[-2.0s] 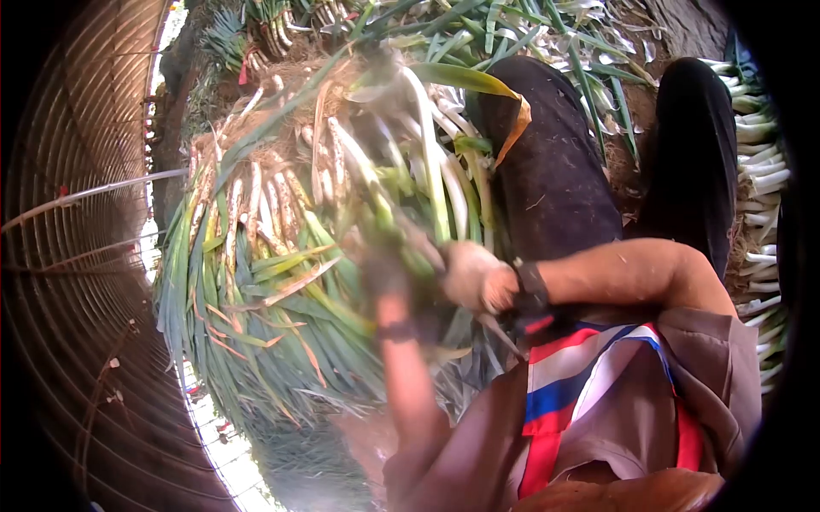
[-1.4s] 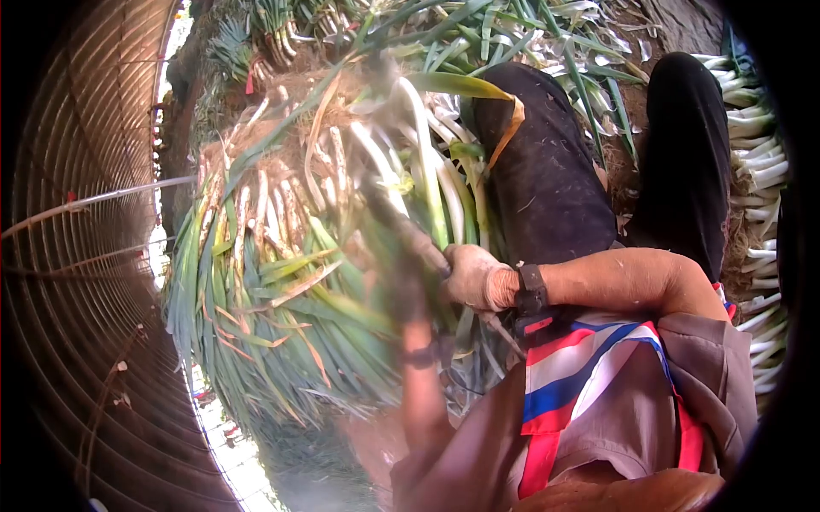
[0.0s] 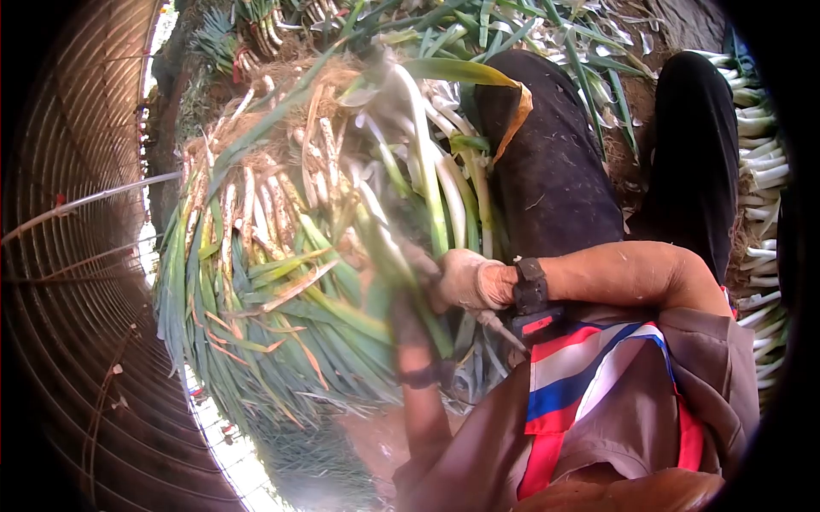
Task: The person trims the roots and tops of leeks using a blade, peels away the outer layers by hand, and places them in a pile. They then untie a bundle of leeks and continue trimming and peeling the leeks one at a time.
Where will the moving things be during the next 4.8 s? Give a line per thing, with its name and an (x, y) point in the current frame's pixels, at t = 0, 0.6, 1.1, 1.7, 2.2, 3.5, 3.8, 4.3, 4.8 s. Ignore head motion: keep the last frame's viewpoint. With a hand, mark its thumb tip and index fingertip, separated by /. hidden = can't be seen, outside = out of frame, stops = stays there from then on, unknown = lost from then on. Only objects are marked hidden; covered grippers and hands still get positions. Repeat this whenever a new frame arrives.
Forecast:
slim metal trimming tool with hose: (424, 265) (452, 238) (479, 227) (478, 216) (397, 240) (434, 252) (427, 291) (425, 286) (432, 283)
leek with long white stalk: (392, 253) (423, 249) (458, 244) (434, 245) (416, 223) hidden hidden hidden hidden
thick leek with pale green neck: hidden hidden hidden hidden hidden (366, 208) (388, 217) (384, 211) (387, 209)
left hand: (413, 280)/(425, 282) (450, 299)/(447, 301) (477, 296)/(470, 294) (493, 278)/(490, 277) (416, 278)/(411, 272) (400, 245)/(396, 243) (403, 251)/(398, 248) (394, 240)/(389, 237) (397, 231)/(382, 237)
right hand: (434, 300)/(447, 293) (462, 296)/(471, 269) (481, 289)/(488, 268) (455, 262)/(461, 247) (404, 285)/(418, 274) (449, 315)/(458, 297) (449, 335)/(455, 321) (433, 334)/(444, 317) (439, 333)/(447, 324)

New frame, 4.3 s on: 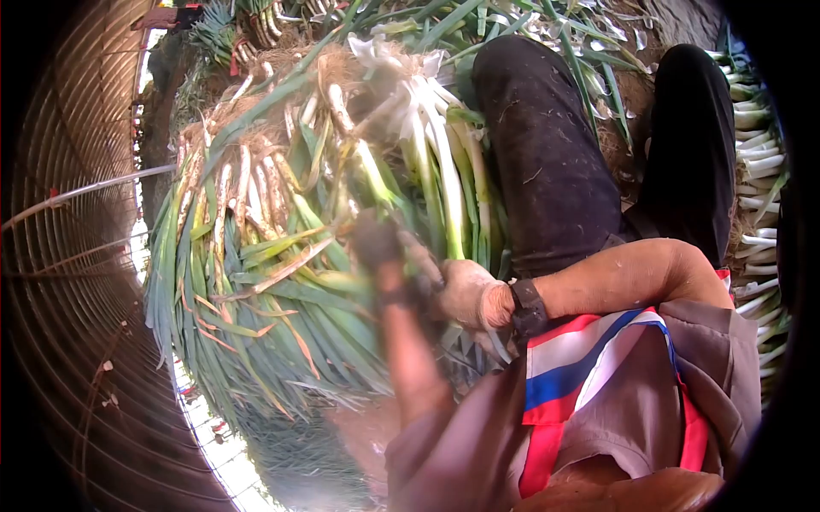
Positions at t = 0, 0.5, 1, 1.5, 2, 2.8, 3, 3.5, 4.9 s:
slim metal trimming tool with hose: (423, 259) (430, 255) (414, 213) (379, 162) (401, 193) (428, 190) (440, 198) (429, 202) (437, 225)
thick leek with pale green neck: (381, 189) (383, 189) (383, 187) (369, 177) (384, 157) (422, 200) (429, 201) (414, 194) (452, 183)
left hand: (389, 219)/(385, 216) (393, 212)/(377, 219) (390, 220)/(389, 219) (390, 221)/(379, 223) (403, 213)/(372, 192) (416, 232)/(406, 214) (416, 242)/(407, 224) (412, 258)/(406, 243) (400, 244)/(394, 237)
right hand: (431, 308)/(442, 292) (437, 307)/(445, 299) (422, 266)/(433, 252) (395, 201)/(401, 204) (406, 228)/(408, 219) (447, 247)/(438, 241) (443, 256)/(459, 241) (442, 262)/(454, 248) (450, 283)/(461, 270)

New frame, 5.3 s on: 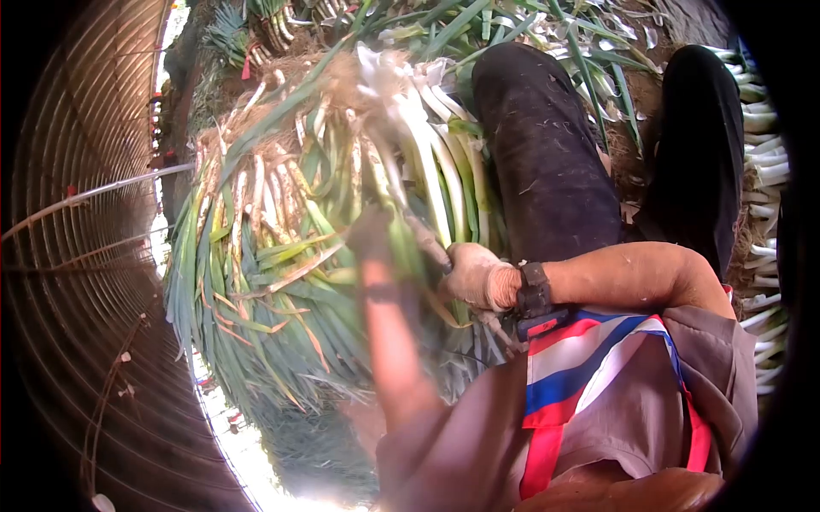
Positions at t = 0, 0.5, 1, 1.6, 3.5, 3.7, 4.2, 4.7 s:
slim metal trimming tool with hose: (429, 243) (429, 254) (431, 261) (425, 239) (432, 226) (435, 217) (428, 213) (421, 210)
loose green leek leaf with pale sheath: hidden hidden hidden hidden (265, 66) (323, 94) stops
left hand: (389, 214)/(390, 211) (398, 243)/(395, 243) (398, 235)/(392, 239) (397, 227)/(402, 227) (295, 112)/(315, 100) (368, 181)/(360, 189) (415, 216)/(413, 220) (420, 227)/(417, 225)
right hand: (446, 299)/(454, 280) (457, 319)/(461, 300) (455, 317)/(461, 300) (445, 301)/(451, 281) (455, 281)/(460, 275) (453, 270)/(459, 259) (439, 268)/(449, 257) (429, 257)/(441, 251)

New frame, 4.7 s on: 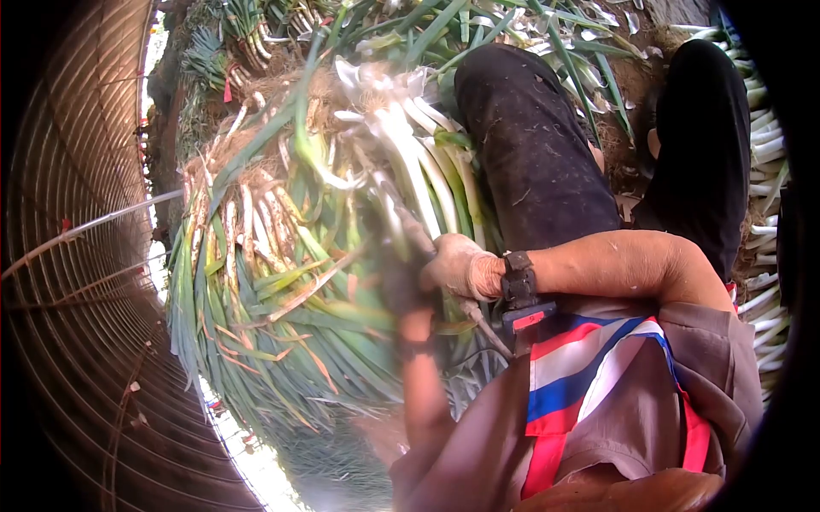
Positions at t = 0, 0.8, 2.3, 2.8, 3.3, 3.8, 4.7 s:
slim metal trimming tool with hose: (414, 232) (408, 220) (403, 272) (413, 258) (421, 274) (409, 268) (380, 218)
pair of slender leeks: (396, 237) (382, 234) (416, 226) stops
thin leek with soiled stalk: hidden hidden (352, 232) (382, 247) (379, 230) (375, 220) (375, 229)
left hand: (414, 245)/(412, 242) (385, 261)/(396, 254) (373, 254)/(361, 247) (397, 248)/(384, 240) (391, 246)/(383, 244) (372, 231)/(366, 238) (388, 246)/(379, 240)
right hand: (426, 280)/(438, 271) (421, 288)/(425, 274) (426, 321)/(435, 307) (432, 309)/(443, 299) (449, 326)/(456, 316) (447, 327)/(448, 322) (396, 273)/(402, 272)

